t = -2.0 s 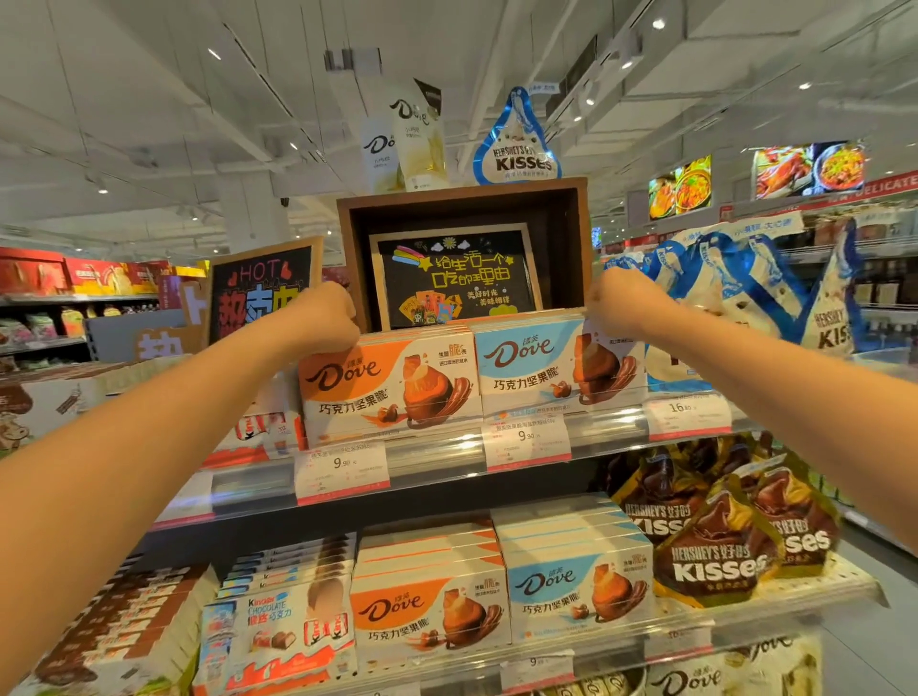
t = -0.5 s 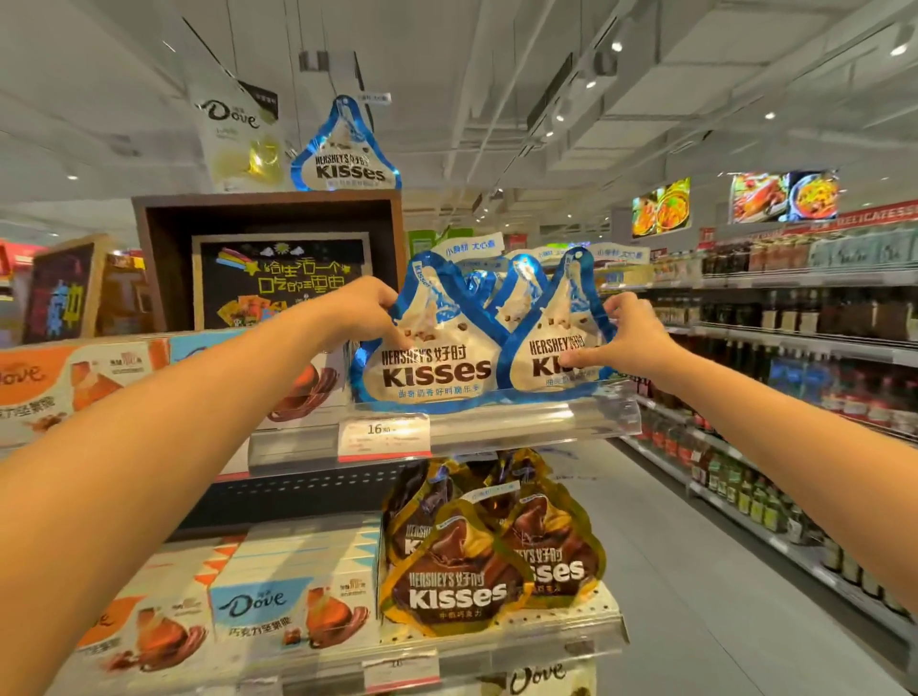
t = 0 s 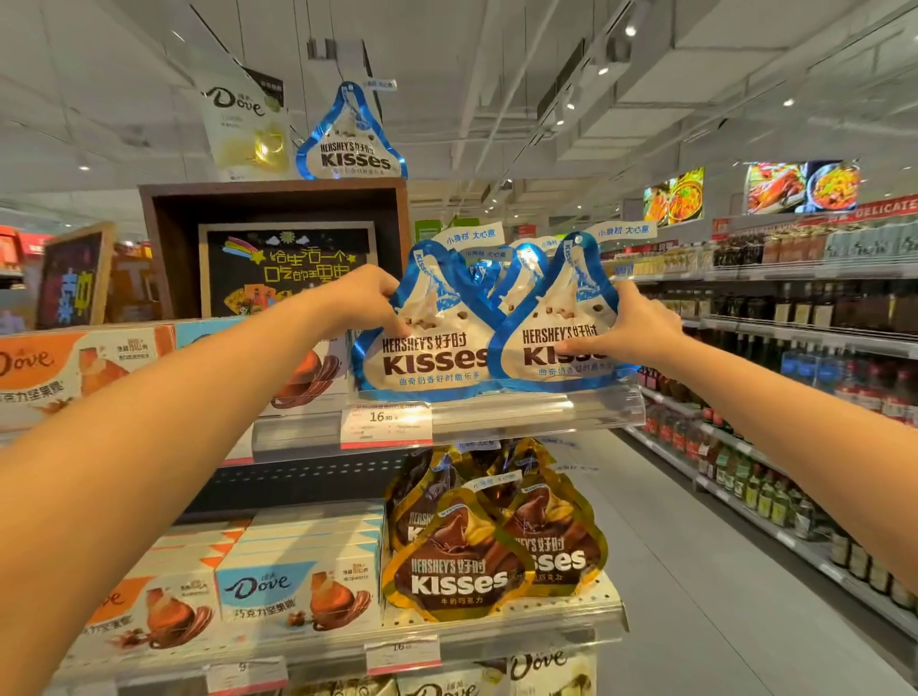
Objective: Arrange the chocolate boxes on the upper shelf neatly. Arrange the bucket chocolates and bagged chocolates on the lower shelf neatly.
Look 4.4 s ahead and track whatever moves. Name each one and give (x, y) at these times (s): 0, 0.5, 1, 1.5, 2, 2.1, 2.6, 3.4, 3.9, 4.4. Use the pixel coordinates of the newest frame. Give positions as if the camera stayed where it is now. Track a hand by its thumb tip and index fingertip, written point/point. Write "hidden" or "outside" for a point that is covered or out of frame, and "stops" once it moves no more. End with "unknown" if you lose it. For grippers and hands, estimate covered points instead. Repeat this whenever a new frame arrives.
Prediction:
blue Hershey's Kisses bag: (565, 323) (568, 319) (594, 311) (594, 311) hidden hidden hidden hidden hidden hidden
left hand: (409, 337)/(416, 320) (403, 317)/(397, 274) (307, 352)/(303, 327) (104, 610)/(113, 586) outside outside outside outside outside outside
right hand: (551, 345)/(602, 303) (544, 314)/(612, 239) (462, 353)/(481, 317) (269, 589)/(271, 564) outside outside outside outside outside outside

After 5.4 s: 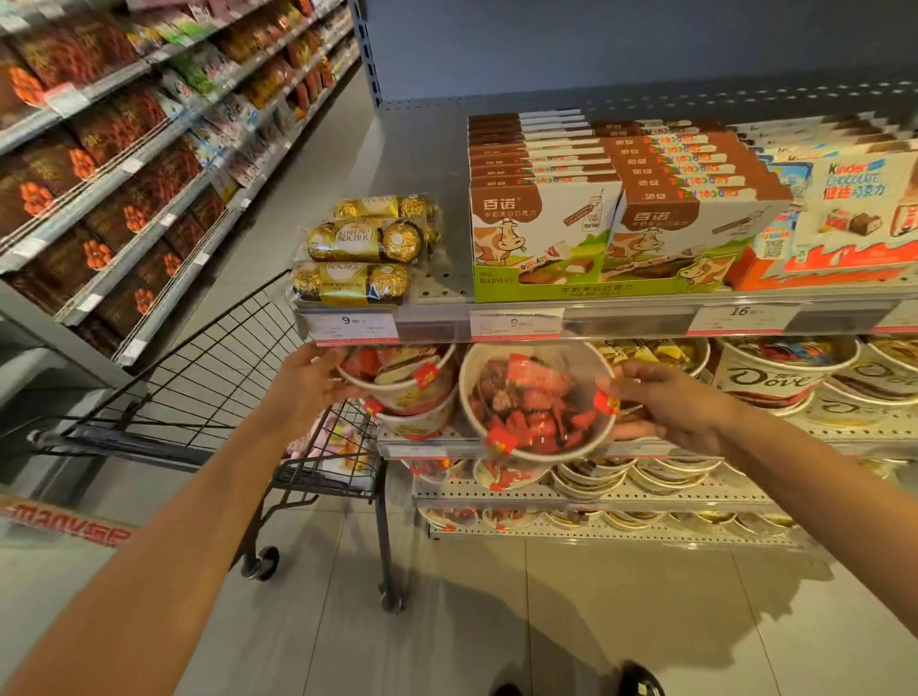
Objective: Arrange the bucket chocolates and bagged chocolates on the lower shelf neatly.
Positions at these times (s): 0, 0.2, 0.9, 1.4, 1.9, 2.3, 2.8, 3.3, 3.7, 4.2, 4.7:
brown wafer tub with red base: (536, 400) (535, 384) (520, 375) (518, 368) (512, 371) stops
row of brown and green cow chocolate boxes: (686, 209) (686, 209) (686, 209) (686, 209) (686, 209) (686, 209) (686, 209) (686, 209) (650, 208) (654, 212) (657, 212)
left hand: (351, 351)/(359, 336) (358, 339)/(365, 327) (388, 390)/(397, 341) (392, 402)/(400, 344) (366, 390)/(393, 341) (392, 380)/(404, 344) (391, 390)/(408, 343) (546, 252)/(530, 220) (580, 275)/(556, 132) (570, 271)/(580, 121) (587, 254)/(555, 172)
right hand: (596, 387)/(595, 391) (590, 360)/(583, 363) (577, 339)/(573, 340) (605, 370)/(590, 337) (559, 377)/(536, 331) (546, 379)/(531, 332) (562, 382)/(528, 329) (676, 246)/(699, 159) (643, 216)/(643, 104) (641, 220)/(643, 117) (663, 212)/(638, 135)

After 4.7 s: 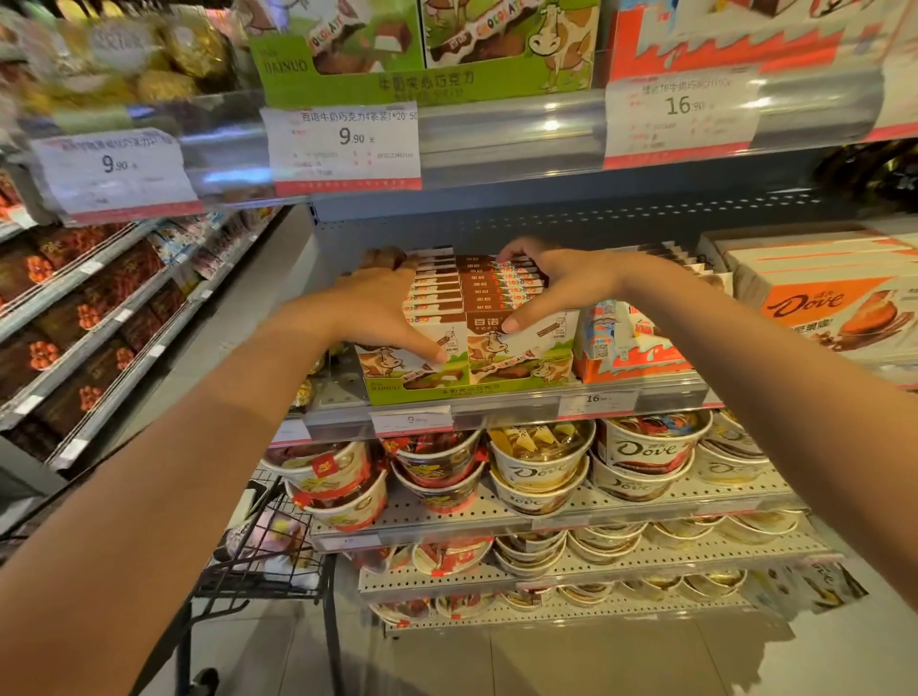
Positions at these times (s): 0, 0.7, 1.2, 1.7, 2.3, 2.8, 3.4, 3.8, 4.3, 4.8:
row of brown and green cow chocolate boxes: (413, 327) (412, 328) (413, 333) (396, 318) stops
left hand: (452, 365)/(433, 298) (458, 351)/(456, 300) (468, 352)/(446, 290) (616, 340)/(576, 253) (607, 340)/(586, 298) (606, 334)/(595, 279) (628, 336)/(616, 290) (627, 335)/(608, 292) (620, 335)/(591, 252) (619, 336)/(600, 276)
right hand: (505, 331)/(494, 269) (502, 329)/(495, 265) (499, 332)/(491, 272) (655, 337)/(621, 251) (671, 329)/(632, 285) (659, 338)/(625, 238) (678, 332)/(635, 281) (645, 265)/(627, 255) (669, 334)/(624, 272) (657, 337)/(618, 275)

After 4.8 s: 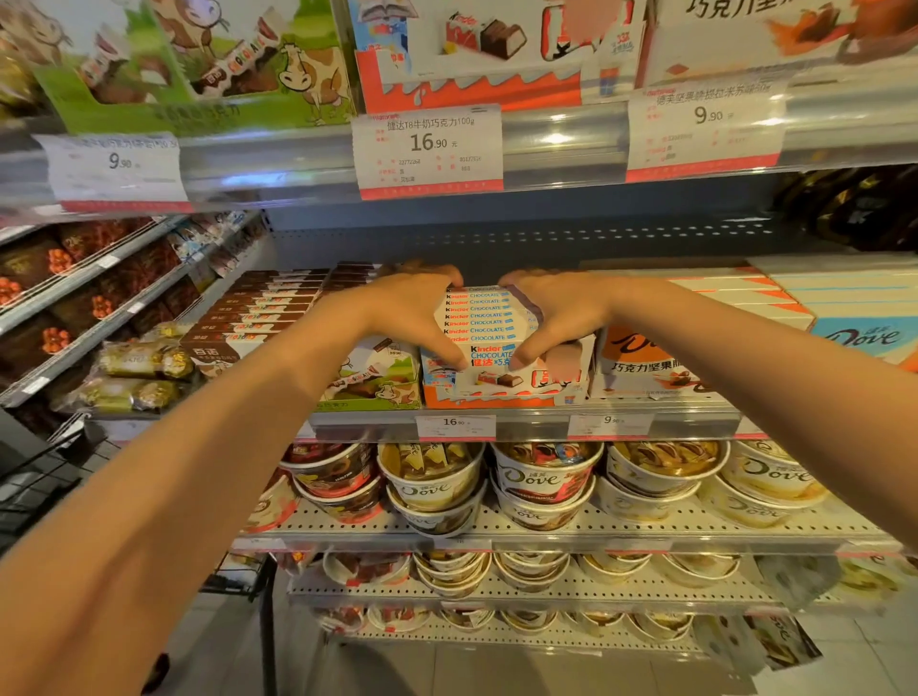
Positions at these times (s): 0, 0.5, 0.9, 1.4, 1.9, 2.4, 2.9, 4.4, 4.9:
row of Kinder chocolate boxes: (505, 347) (505, 347) (497, 353) (479, 370) hidden hidden hidden hidden hidden
cream wafer tub with red base: hidden hidden hidden hidden (289, 550) (289, 550) (289, 550) (307, 561) (306, 548)
left hand: (466, 361)/(466, 299) (464, 360)/(461, 299) (459, 363)/(460, 304) (324, 486)/(335, 466) (320, 590)/(316, 571) (343, 571)/(337, 548) (333, 561)/(333, 549) (308, 566)/(307, 540) (298, 558)/(295, 528)
right hand: (504, 364)/(488, 299) (503, 357)/(492, 286) (497, 362)/(491, 273) (389, 478)/(397, 470) (394, 588)/(396, 570) (383, 573)/(403, 540) (390, 561)/(404, 529) (384, 553)/(370, 526) (374, 560)/(369, 528)

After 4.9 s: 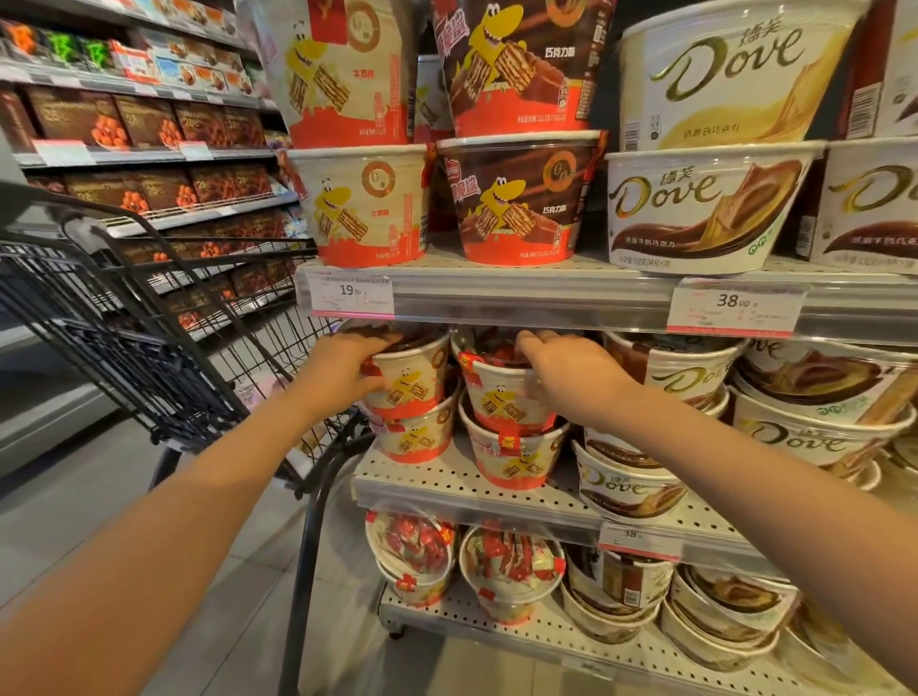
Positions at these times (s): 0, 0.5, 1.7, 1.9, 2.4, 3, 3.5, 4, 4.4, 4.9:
cream wafer tub with red base: (506, 385) (508, 384) (509, 384) (511, 384) (508, 385) (509, 383) (507, 383) (502, 384) (502, 375) (513, 366)
cream wafer tub with red base: (404, 373) (409, 371) (404, 375) (405, 379) (412, 368) (400, 367) (400, 367) (394, 371) (392, 366) (397, 355)
left hand: (391, 384)/(393, 343) (420, 373)/(410, 340) (399, 377)/(413, 340) (399, 370)/(412, 343) (411, 364)/(405, 362) (377, 404)/(389, 418) (371, 420)/(376, 428) (430, 411)/(354, 358) (411, 400)/(357, 359) (447, 399)/(346, 355)

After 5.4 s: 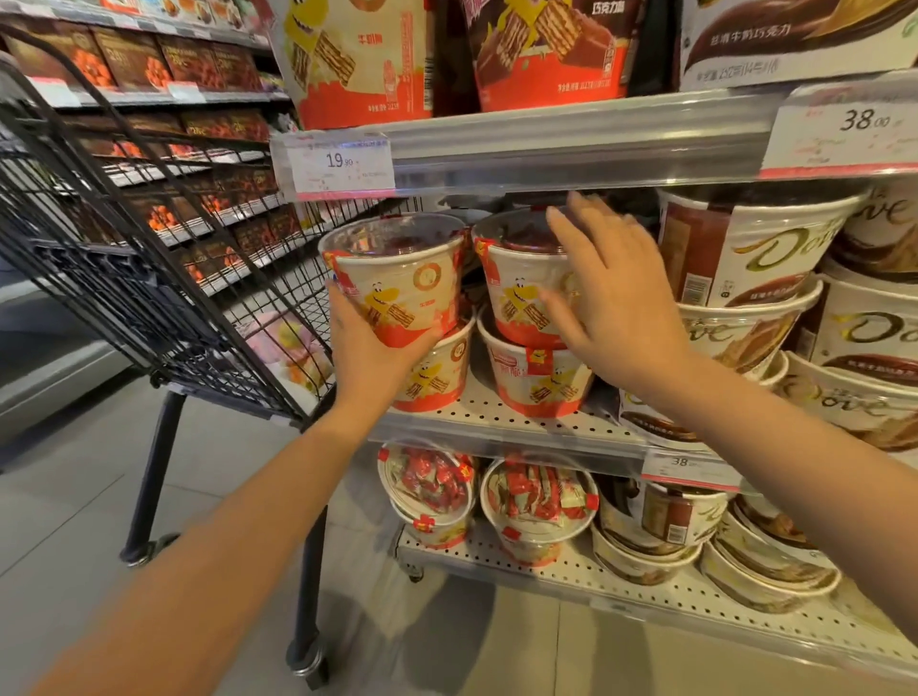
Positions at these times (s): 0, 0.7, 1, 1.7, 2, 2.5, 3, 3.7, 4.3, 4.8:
cream wafer tub with red base: (539, 499) (537, 499) (533, 500) (524, 501) (529, 501) (524, 500) (522, 496) (526, 496) (520, 497) (534, 499)
left hand: (443, 326)/(343, 274) (411, 484)/(358, 467) (404, 485)/(395, 471) (383, 453)/(377, 455) (391, 457)/(378, 435) (429, 498)/(438, 460) (425, 496)/(438, 459) (428, 498)/(446, 457) (429, 504)/(446, 459) (536, 432)/(540, 410)
right hand: (541, 284)/(550, 221) (551, 531)/(576, 512) (562, 515)/(572, 515) (574, 481)/(565, 500) (586, 483)/(581, 500) (575, 526)/(533, 471) (561, 499)/(527, 454) (567, 491)/(527, 461) (563, 509)/(527, 457) (656, 477)/(628, 451)

